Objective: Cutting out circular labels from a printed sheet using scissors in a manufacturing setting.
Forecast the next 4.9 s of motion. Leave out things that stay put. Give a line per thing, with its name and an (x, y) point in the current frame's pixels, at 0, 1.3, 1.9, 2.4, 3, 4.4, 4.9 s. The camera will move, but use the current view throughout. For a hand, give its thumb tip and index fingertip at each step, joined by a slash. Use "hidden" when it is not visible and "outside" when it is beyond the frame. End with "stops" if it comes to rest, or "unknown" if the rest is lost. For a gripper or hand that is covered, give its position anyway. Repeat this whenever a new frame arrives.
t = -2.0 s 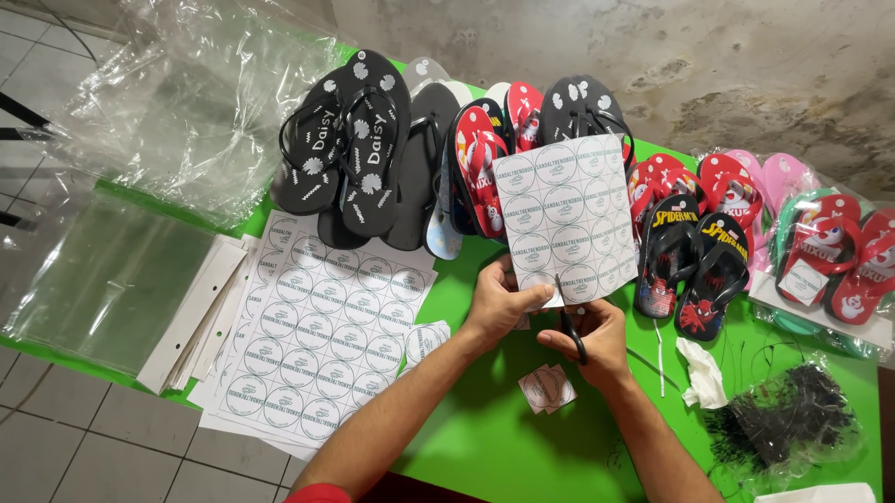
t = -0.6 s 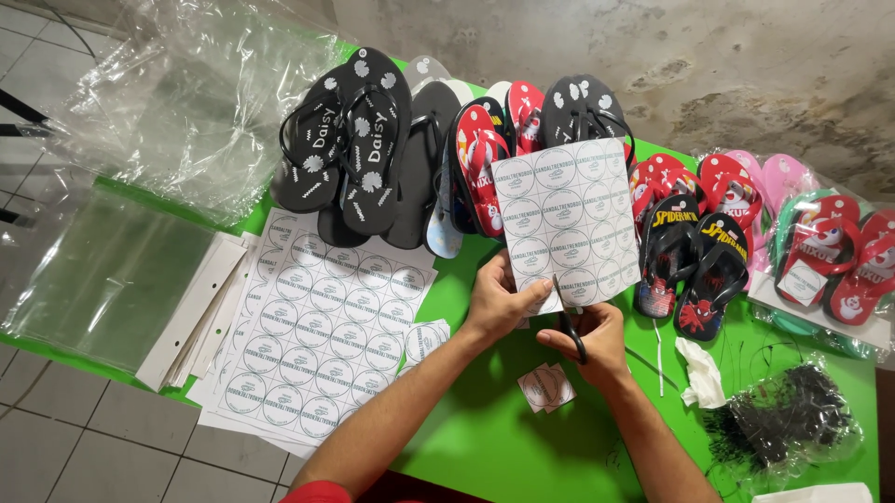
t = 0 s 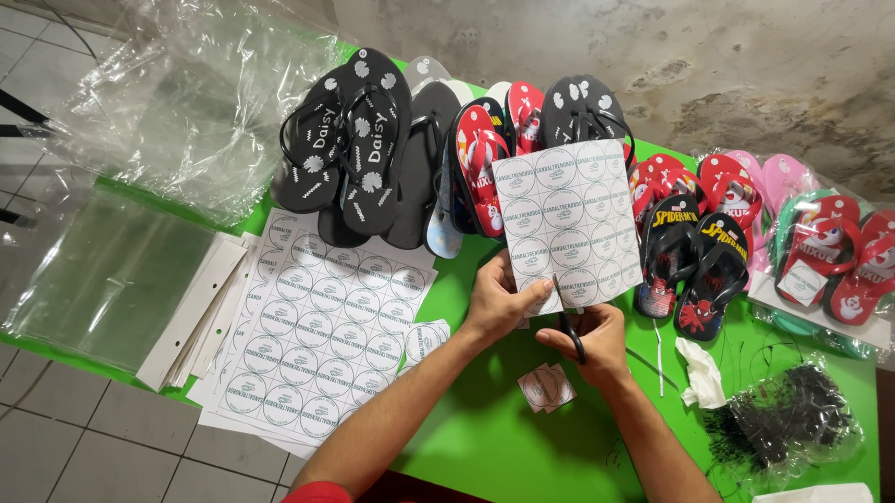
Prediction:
printed label sheet with notched corner: (565, 226) (564, 227) (563, 225) (555, 223) (500, 207) (484, 219) (489, 223)
left hand: (553, 278)/(540, 262) (554, 278)/(540, 262) (553, 279)/(539, 264) (538, 266)/(532, 265) (536, 270)/(525, 263) (545, 280)/(537, 301) (555, 289)/(547, 282)
right hand: (536, 326)/(556, 313) (533, 323)/(556, 311) (536, 334)/(560, 325) (531, 346)/(547, 314) (532, 341)/(546, 303) (533, 354)/(542, 315) (537, 348)/(549, 309)

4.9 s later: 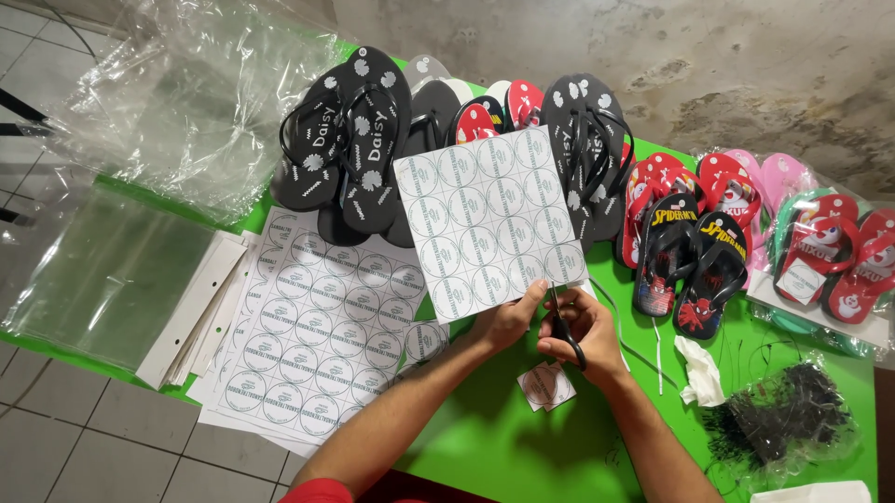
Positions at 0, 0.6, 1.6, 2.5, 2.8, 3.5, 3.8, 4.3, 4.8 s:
left hand: (554, 288)/(546, 281) (565, 285)/(556, 280) (560, 288)/(554, 285) (559, 288)/(557, 299) (573, 303)/(565, 303) (554, 286)/(547, 311) (572, 281)/(559, 290) (554, 280)/(537, 269) (549, 289)/(535, 274)

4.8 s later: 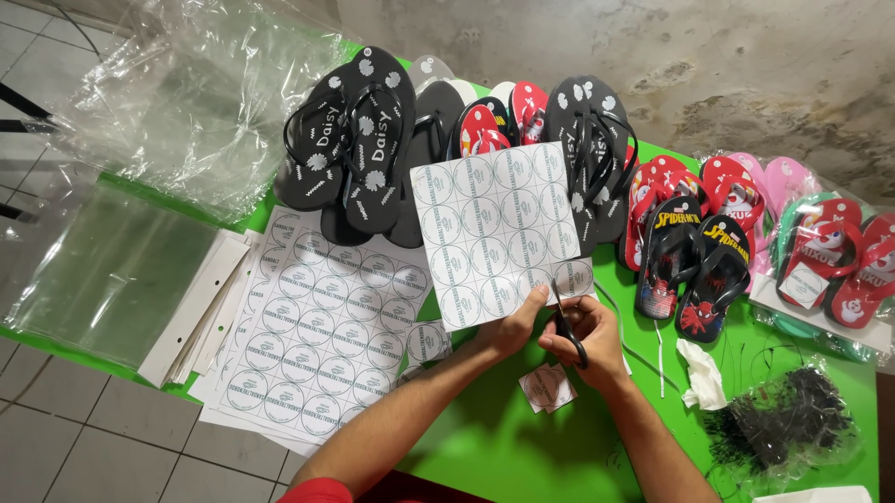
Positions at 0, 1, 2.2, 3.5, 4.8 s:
left hand: (551, 291)/(538, 276) (566, 287)/(550, 275) (575, 287)/(560, 283) (576, 285)/(563, 288) (568, 286)/(558, 289)
right hand: (540, 340)/(555, 307) (537, 340)/(553, 292) (539, 339)/(555, 301) (538, 337)/(559, 311) (538, 336)/(561, 325)

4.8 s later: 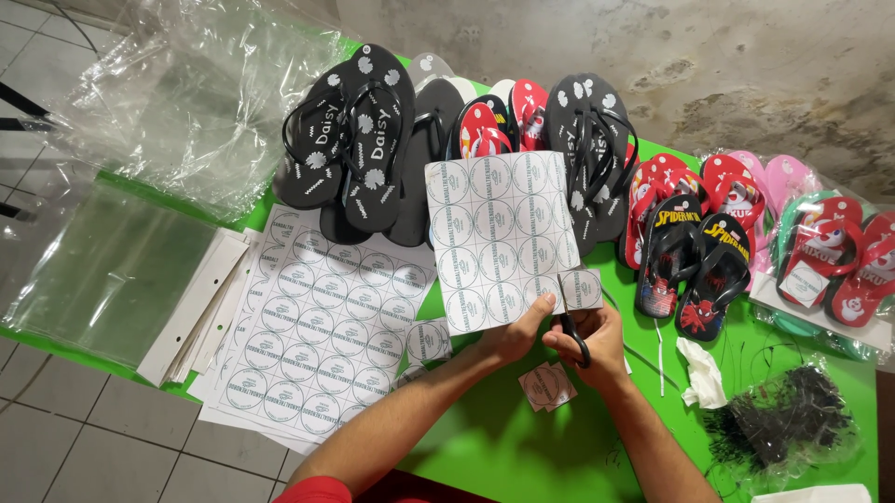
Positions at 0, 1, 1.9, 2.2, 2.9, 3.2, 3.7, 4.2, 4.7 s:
printed label sheet with notched corner: (503, 240) (488, 231) (492, 233) (499, 266) (561, 233) (556, 207) (556, 200) (537, 190) (545, 200)
black-handled scissors: (566, 320) (559, 327) (577, 327) (608, 298) (638, 295) (622, 293) (599, 303) (562, 324) (564, 318)
left hand: (568, 285)/(558, 288) (553, 286)/(538, 268) (532, 305)/(524, 274) (511, 293)/(533, 278) (537, 305)/(545, 304) (514, 263)/(522, 272) (539, 274)/(536, 268) (529, 270)/(529, 265) (544, 276)/(537, 269)
right hand: (537, 334)/(561, 324) (540, 343)/(556, 331) (572, 345)/(552, 321) (609, 297)/(595, 278) (618, 288)/(642, 280) (590, 288)/(620, 270) (565, 302)/(593, 275) (536, 347)/(541, 316) (540, 338)/(544, 313)

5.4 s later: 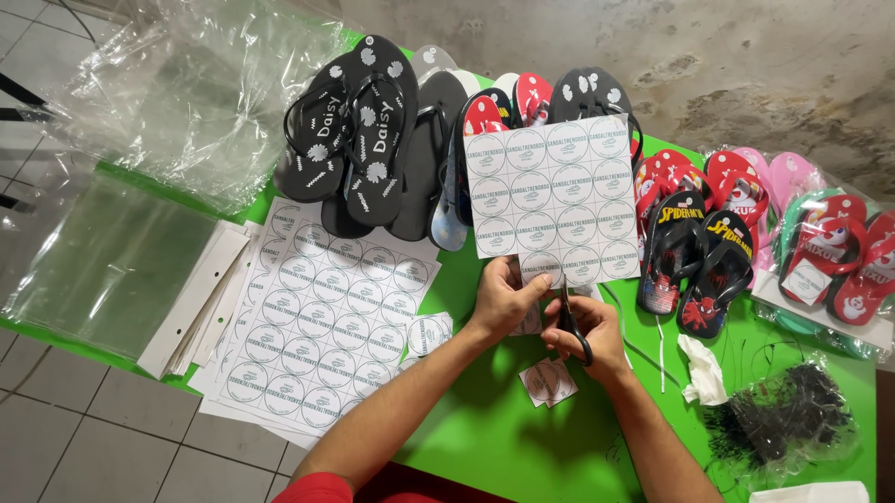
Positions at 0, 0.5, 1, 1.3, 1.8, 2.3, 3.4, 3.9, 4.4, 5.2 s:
left hand: (553, 276)/(545, 273) (552, 275)/(545, 273) (547, 277)/(540, 276) (552, 274)/(544, 274) (557, 274)/(547, 276) (554, 276)/(545, 280) (557, 279)/(548, 281) (553, 281)/(544, 284) (555, 282)/(548, 285) (550, 287)/(542, 291)
right hand: (544, 335)/(548, 312) (543, 336)/(549, 312) (544, 334)/(550, 312) (541, 333)/(549, 312) (542, 336)/(560, 284) (543, 336)/(562, 286) (545, 332)/(563, 292) (545, 332)/(563, 296) stops

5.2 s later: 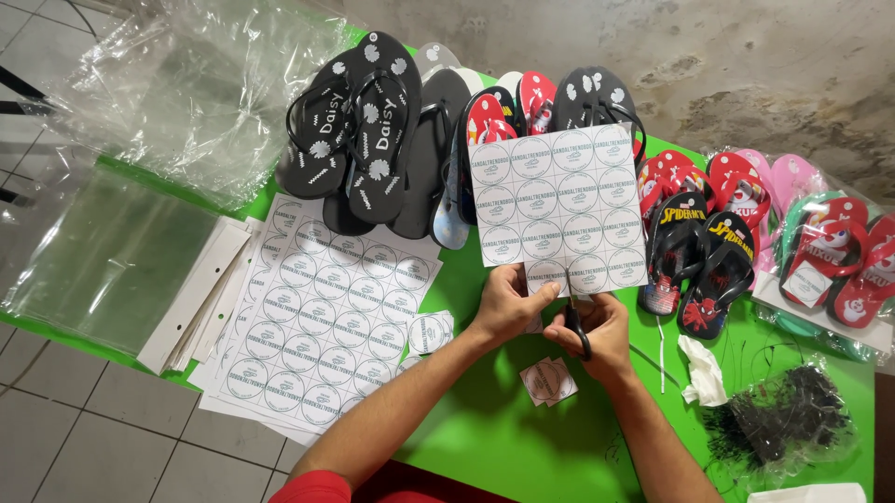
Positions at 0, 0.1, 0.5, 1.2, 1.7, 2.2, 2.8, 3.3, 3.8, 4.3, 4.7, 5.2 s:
black-handled scissors: (572, 316) (573, 316) (574, 316) (575, 317) (575, 317) (576, 317) (577, 318) (576, 318) (576, 317) (572, 322) (588, 310) (621, 299)
left hand: (552, 286)/(544, 290) (555, 284)/(547, 289) (559, 286)/(551, 289) (563, 288)/(553, 293) (561, 289)/(553, 292) (563, 292)/(554, 295) (567, 291)/(557, 295) (567, 290)/(558, 294) (569, 291)/(561, 289) (567, 288)/(560, 284) (566, 282)/(558, 282) (571, 288)/(559, 278)
right hand: (546, 329)/(564, 300) (546, 330)/(563, 298) (548, 329)/(562, 295) (545, 327)/(559, 325) (544, 327)/(559, 325) (544, 327)/(557, 327) (547, 326)/(561, 328) (547, 325)/(560, 327) (547, 325)/(561, 326) (542, 336)/(554, 318) (559, 314)/(577, 288) (589, 288)/(616, 282)

